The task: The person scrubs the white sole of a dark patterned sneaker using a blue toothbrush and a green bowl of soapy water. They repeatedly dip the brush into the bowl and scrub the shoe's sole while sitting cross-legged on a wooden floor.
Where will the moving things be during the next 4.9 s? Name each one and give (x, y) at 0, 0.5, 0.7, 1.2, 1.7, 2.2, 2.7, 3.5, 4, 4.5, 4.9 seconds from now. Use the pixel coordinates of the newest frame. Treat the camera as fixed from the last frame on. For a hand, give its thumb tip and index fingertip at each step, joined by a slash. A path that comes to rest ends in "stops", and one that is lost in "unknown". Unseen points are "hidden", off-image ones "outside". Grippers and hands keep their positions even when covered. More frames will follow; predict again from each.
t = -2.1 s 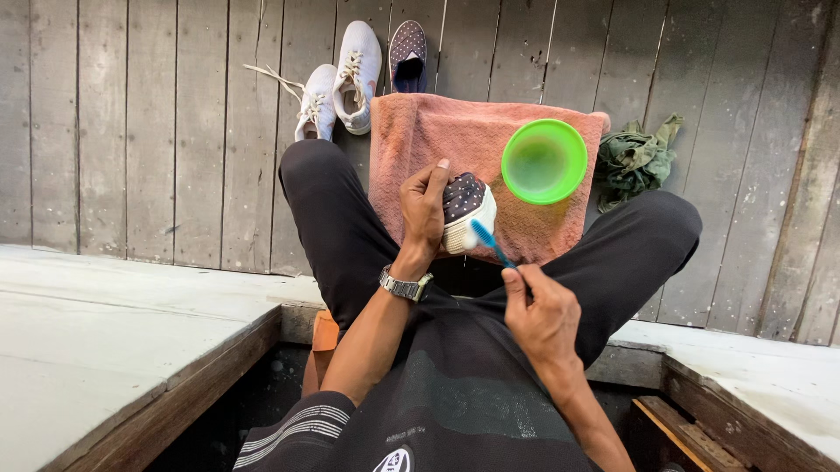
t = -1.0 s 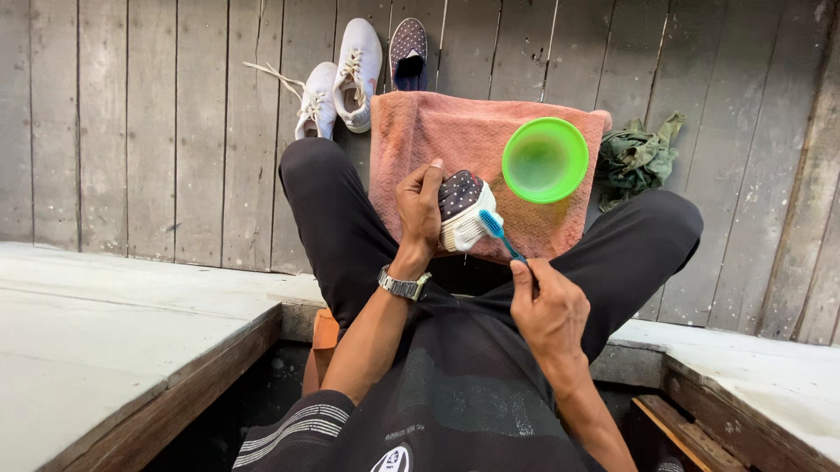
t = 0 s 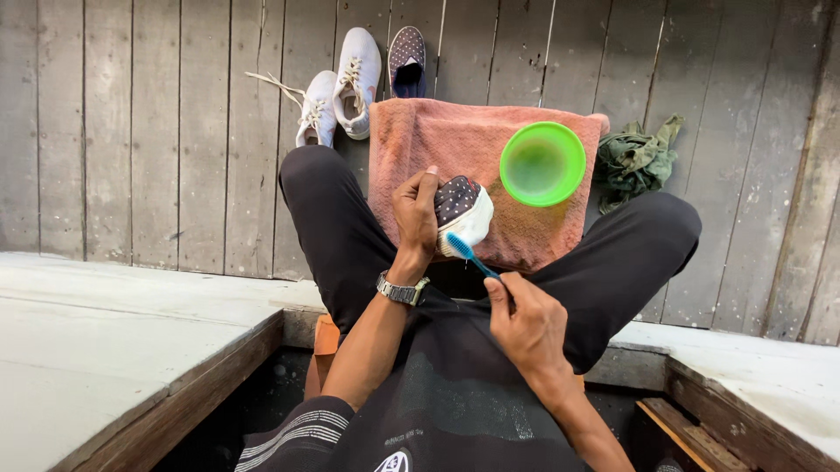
dark polka-dot sneaker with white sole: (462, 215) (464, 211) (465, 212) (463, 212) (455, 214) (434, 219) (424, 220) stops
blue toothbrush: (482, 266) (489, 281) (491, 275) (493, 266) (482, 259) (465, 253) (468, 243) (465, 248) (460, 254) (475, 239) (455, 255)
left hand: (436, 169)/(445, 193) (436, 168)/(446, 190) (436, 167)/(446, 190) (436, 166)/(446, 190) (425, 167)/(435, 190) (392, 175)/(401, 198) (378, 180)/(385, 206) stops
right hand: (485, 281)/(499, 283) (495, 293)/(502, 294) (498, 285)/(507, 286) (495, 276)/(501, 278) (488, 274)/(488, 280) (472, 263)/(465, 281) (471, 255)/(469, 270) (469, 259)/(467, 274) (467, 266)/(464, 281) (479, 256)/(475, 268) (461, 267)/(457, 283)

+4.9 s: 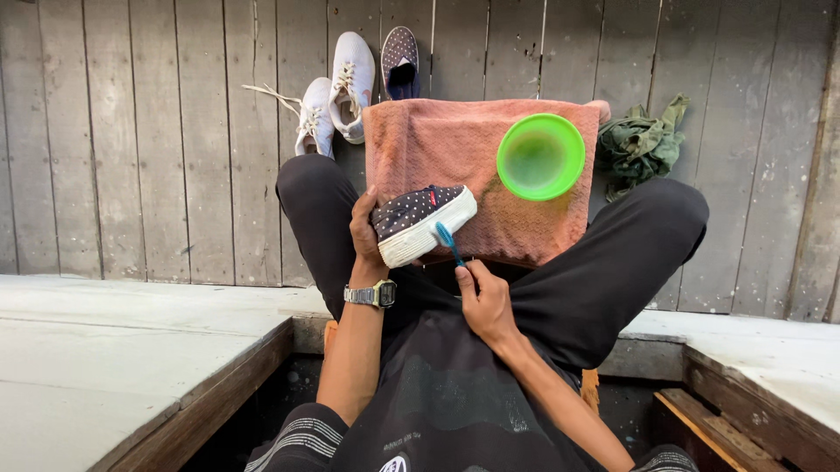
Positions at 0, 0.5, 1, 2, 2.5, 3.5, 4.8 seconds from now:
blue toothbrush: (457, 257) (468, 249) (479, 239) (455, 265) (476, 242) (446, 268) (469, 245)
right hand: (463, 269)/(460, 285) (474, 263)/(472, 276) (486, 251)/(479, 266) (459, 274)/(460, 291) (484, 254)/(481, 276) (453, 278)/(455, 297) (470, 257)/(475, 269)

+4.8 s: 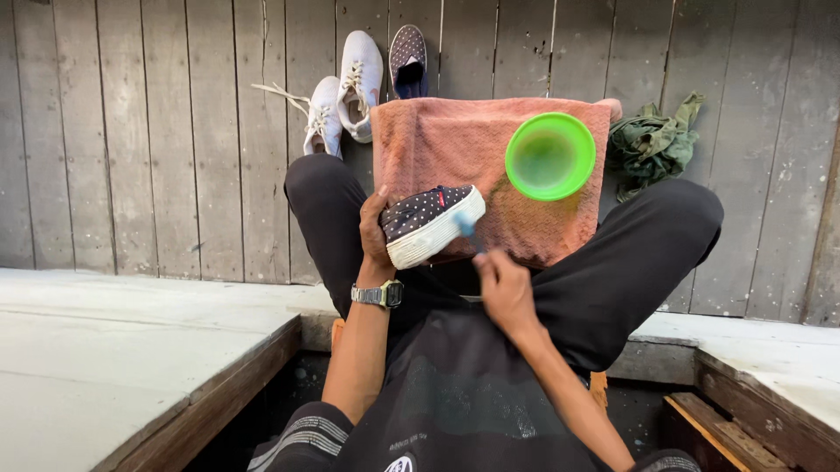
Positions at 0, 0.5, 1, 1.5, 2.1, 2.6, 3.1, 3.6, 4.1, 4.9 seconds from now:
blue toothbrush: (476, 245) (465, 259) (493, 237) (453, 273) (457, 272) (491, 239) (473, 242) (485, 277) (472, 257) (466, 260)
right hand: (478, 258)/(482, 270) (471, 271)/(474, 285) (496, 251)/(496, 263) (461, 283)/(464, 299) (461, 284)/(465, 299) (496, 253)/(491, 266) (475, 254)/(465, 268) (496, 283)/(485, 310) (477, 270)/(471, 273) (474, 275)/(459, 278)

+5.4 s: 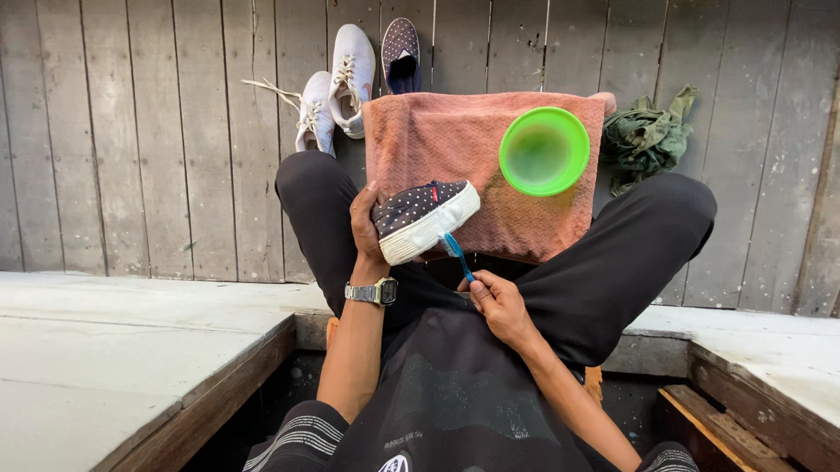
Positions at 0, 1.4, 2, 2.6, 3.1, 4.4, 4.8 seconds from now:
blue toothbrush: (465, 266) (472, 239) (486, 232) (481, 237) (452, 255) (429, 272) (428, 268)
right hand: (473, 280)/(459, 287) (482, 255)/(468, 254) (494, 249)/(484, 249) (489, 258)/(475, 257) (463, 278)/(448, 276) (445, 291)/(444, 279) (444, 287)/(443, 273)

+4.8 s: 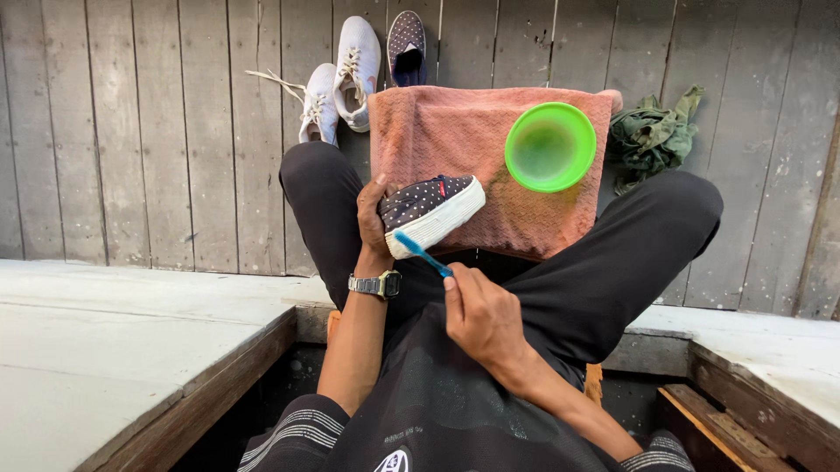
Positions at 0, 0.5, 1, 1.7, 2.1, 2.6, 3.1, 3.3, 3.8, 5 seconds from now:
blue toothbrush: (432, 261) (445, 264) (462, 248) (480, 231) (479, 232) (500, 223) (479, 225) (475, 230) (455, 244) (468, 241)
left hand: (384, 176)/(384, 205) (384, 175)/(383, 206) (384, 177)/(385, 206) (379, 177)/(382, 206) (380, 177)/(383, 204) (385, 177)/(392, 204) stops
right hand: (447, 281)/(447, 267) (461, 283)/(460, 271) (473, 265)/(457, 263) (489, 247)/(476, 248) (486, 250)/(474, 247) (498, 242)/(480, 244) (473, 242)/(462, 247) (466, 245)/(456, 255) (450, 260)/(440, 277) (467, 260)/(449, 272)

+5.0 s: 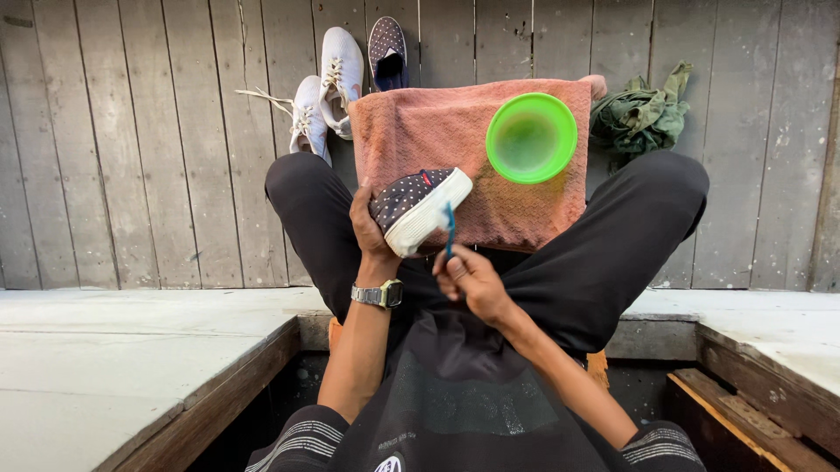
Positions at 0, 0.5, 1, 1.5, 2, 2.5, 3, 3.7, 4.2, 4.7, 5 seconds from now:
blue toothbrush: (450, 239) (465, 228) (478, 223) (477, 213) (477, 216) (476, 220) (475, 212) stops
left hand: (367, 181)/(377, 205) (366, 176)/(372, 205) (364, 173)/(368, 207) (334, 166)/(351, 200) (348, 162)/(357, 202) (352, 163)/(360, 202) (350, 166)/(358, 205) (349, 167)/(358, 204) (348, 169)/(361, 200) stops
right hand: (450, 258)/(435, 271) (477, 242)/(469, 251) (485, 243)/(477, 247) (482, 226)/(473, 228) (487, 230)/(476, 228) (485, 234)/(474, 231) (483, 226)/(471, 225) (483, 232)/(476, 235) (483, 232)/(471, 239) stops

